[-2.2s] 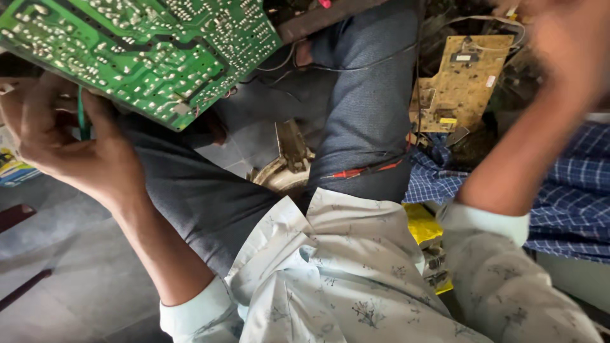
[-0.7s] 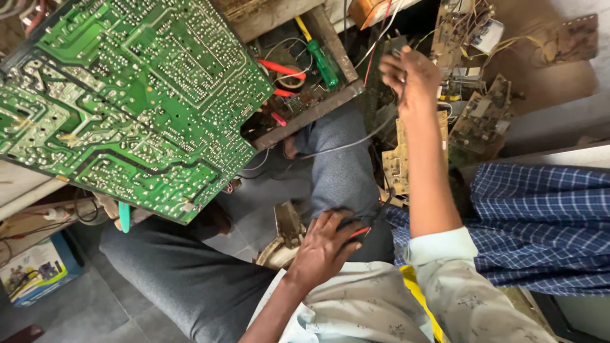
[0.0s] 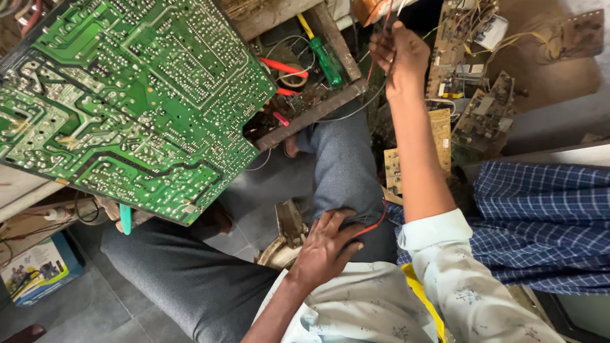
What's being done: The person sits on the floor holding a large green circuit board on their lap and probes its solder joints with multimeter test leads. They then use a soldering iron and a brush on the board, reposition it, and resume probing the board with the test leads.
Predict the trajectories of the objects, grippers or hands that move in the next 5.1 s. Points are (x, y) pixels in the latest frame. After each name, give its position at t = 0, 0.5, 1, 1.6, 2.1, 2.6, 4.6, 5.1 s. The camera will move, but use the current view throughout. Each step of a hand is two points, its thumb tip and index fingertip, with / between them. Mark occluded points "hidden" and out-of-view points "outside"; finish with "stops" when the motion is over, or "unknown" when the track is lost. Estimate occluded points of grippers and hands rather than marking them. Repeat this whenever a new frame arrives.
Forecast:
red test probe with lead: (360, 232) (356, 235) (357, 238) (368, 233) (345, 242) stops
grey test lead cable: (357, 111) (360, 104) (350, 106) (360, 109) (372, 121) (285, 140) (205, 76) (205, 76)
left hand: (359, 247)/(360, 228) (360, 249)/(359, 228) (366, 250)/(365, 229) (367, 238)/(366, 211) (396, 156)/(394, 112) (314, 225)/(332, 190) (351, 207)/(347, 186) (364, 131)/(336, 86)
right hand: (398, 17)/(386, 28) (402, 16)/(402, 16) (376, 62)/(367, 47) (411, 69)/(406, 70) (412, 75)/(383, 60) (390, 72)/(395, 64) unknown

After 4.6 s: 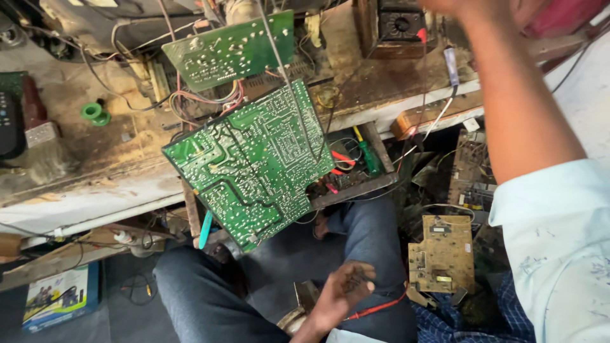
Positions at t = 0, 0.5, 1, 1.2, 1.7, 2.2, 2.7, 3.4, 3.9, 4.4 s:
red test probe with lead: (364, 313) (364, 313) (364, 313) (364, 313) (364, 313) (398, 217) (450, 194) (305, 222) (283, 212) (267, 211)
left hand: (373, 287)/(372, 267) (392, 219)/(372, 178) (396, 228)/(385, 188) (402, 223)/(391, 194) (409, 222)/(403, 197) (407, 254)/(422, 219) (448, 306)/(466, 286) (321, 281)/(323, 270) (327, 283)/(330, 279) (322, 278)/(322, 275)

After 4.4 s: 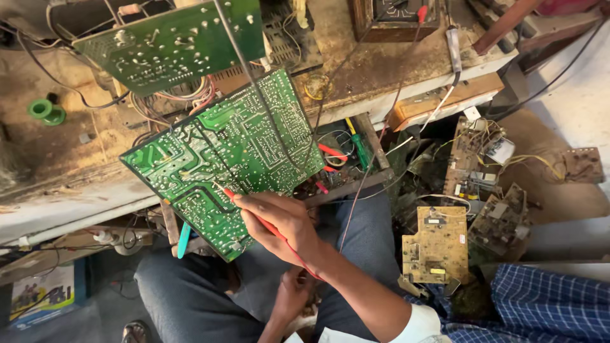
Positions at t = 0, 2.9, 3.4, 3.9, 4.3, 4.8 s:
red test probe with lead: (253, 212) hidden hidden (441, 54) (350, 240) (285, 222)
left hand: (315, 271)/(315, 268) (295, 256)/(298, 249) (296, 249)/(297, 243) (300, 249)/(300, 242) (307, 253)/(307, 244) (315, 260)/(312, 247)

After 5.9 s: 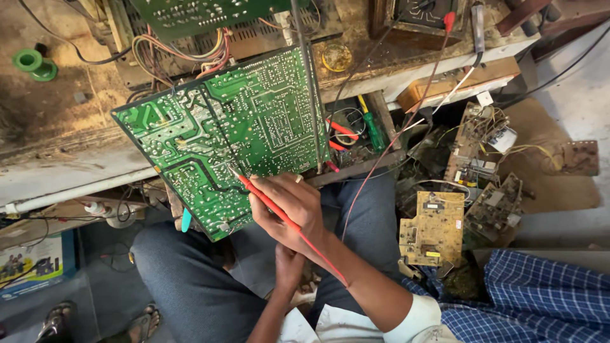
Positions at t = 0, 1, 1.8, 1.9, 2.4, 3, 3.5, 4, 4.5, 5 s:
red test probe with lead: (267, 200) (282, 201) (273, 201) (275, 203) (355, 212) (408, 201) (382, 159) (353, 136) (361, 141) (444, 141)
left hand: (307, 239)/(308, 232) (317, 242)/(313, 231) (310, 240)/(305, 233) (310, 240)/(308, 231) (308, 239)/(308, 227) (305, 238)/(305, 226) (312, 238)/(312, 228) (316, 241)/(314, 227) (318, 241)/(315, 227) (330, 242)/(327, 230)
right hand: (254, 193)/(253, 177) (268, 195)/(268, 178) (261, 195)/(260, 179) (264, 196)/(263, 180) (339, 201)/(345, 185) (393, 175)/(388, 151) (362, 136)/(359, 131) (340, 123)/(331, 117) (337, 153)/(338, 126) (404, 123)/(430, 113)

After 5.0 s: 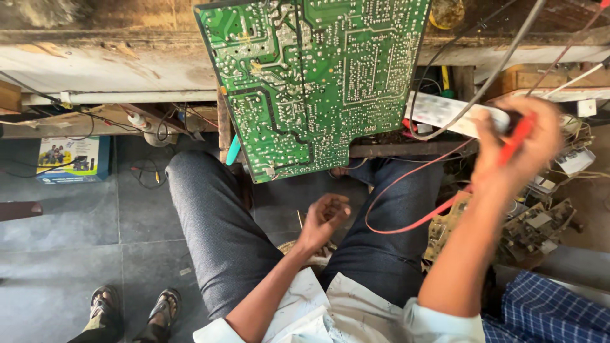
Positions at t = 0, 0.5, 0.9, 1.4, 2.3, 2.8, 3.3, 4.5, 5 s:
red test probe with lead: (515, 141) (463, 243) (508, 136) (436, 84) (423, 80) (450, 80) (470, 90) (417, 80) (414, 80)
white remote control: (456, 115) (381, 235) (295, 221) (286, 210) (275, 217) (282, 219) (280, 223) stops
left hand: (350, 212)/(349, 199) (386, 252)/(390, 227) (304, 225)/(301, 219) (293, 211)/(291, 208) (277, 211)/(280, 206) (284, 215)/(285, 211) (284, 219)/(286, 213) (279, 221)/(278, 209) (279, 218)/(282, 213)
right hand: (475, 110)/(511, 105) (424, 231)/(438, 212) (494, 112)/(511, 86) (412, 54)/(415, 47) (401, 53)/(403, 42) (421, 50)/(426, 46) (426, 62)/(444, 74) (393, 52)/(396, 41) (391, 52)/(394, 40)

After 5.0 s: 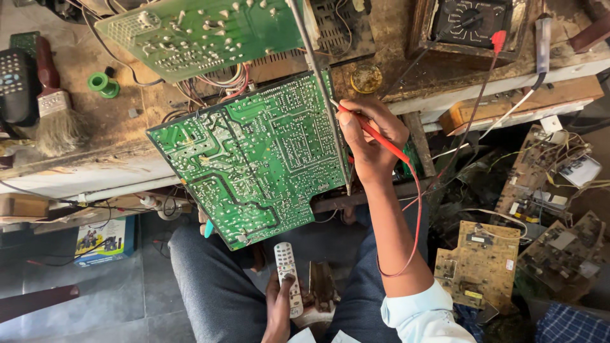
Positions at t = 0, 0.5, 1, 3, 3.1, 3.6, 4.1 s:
red test probe with lead: (373, 132) (374, 133) (372, 133) (505, 59) (521, 105) (376, 168) (362, 175)
right hand: (345, 114)/(347, 104) (345, 114)/(348, 103) (343, 114)/(347, 103) (533, 11)/outside (511, 60)/(540, 44) (338, 162)/(340, 151) (327, 168)/(328, 159)

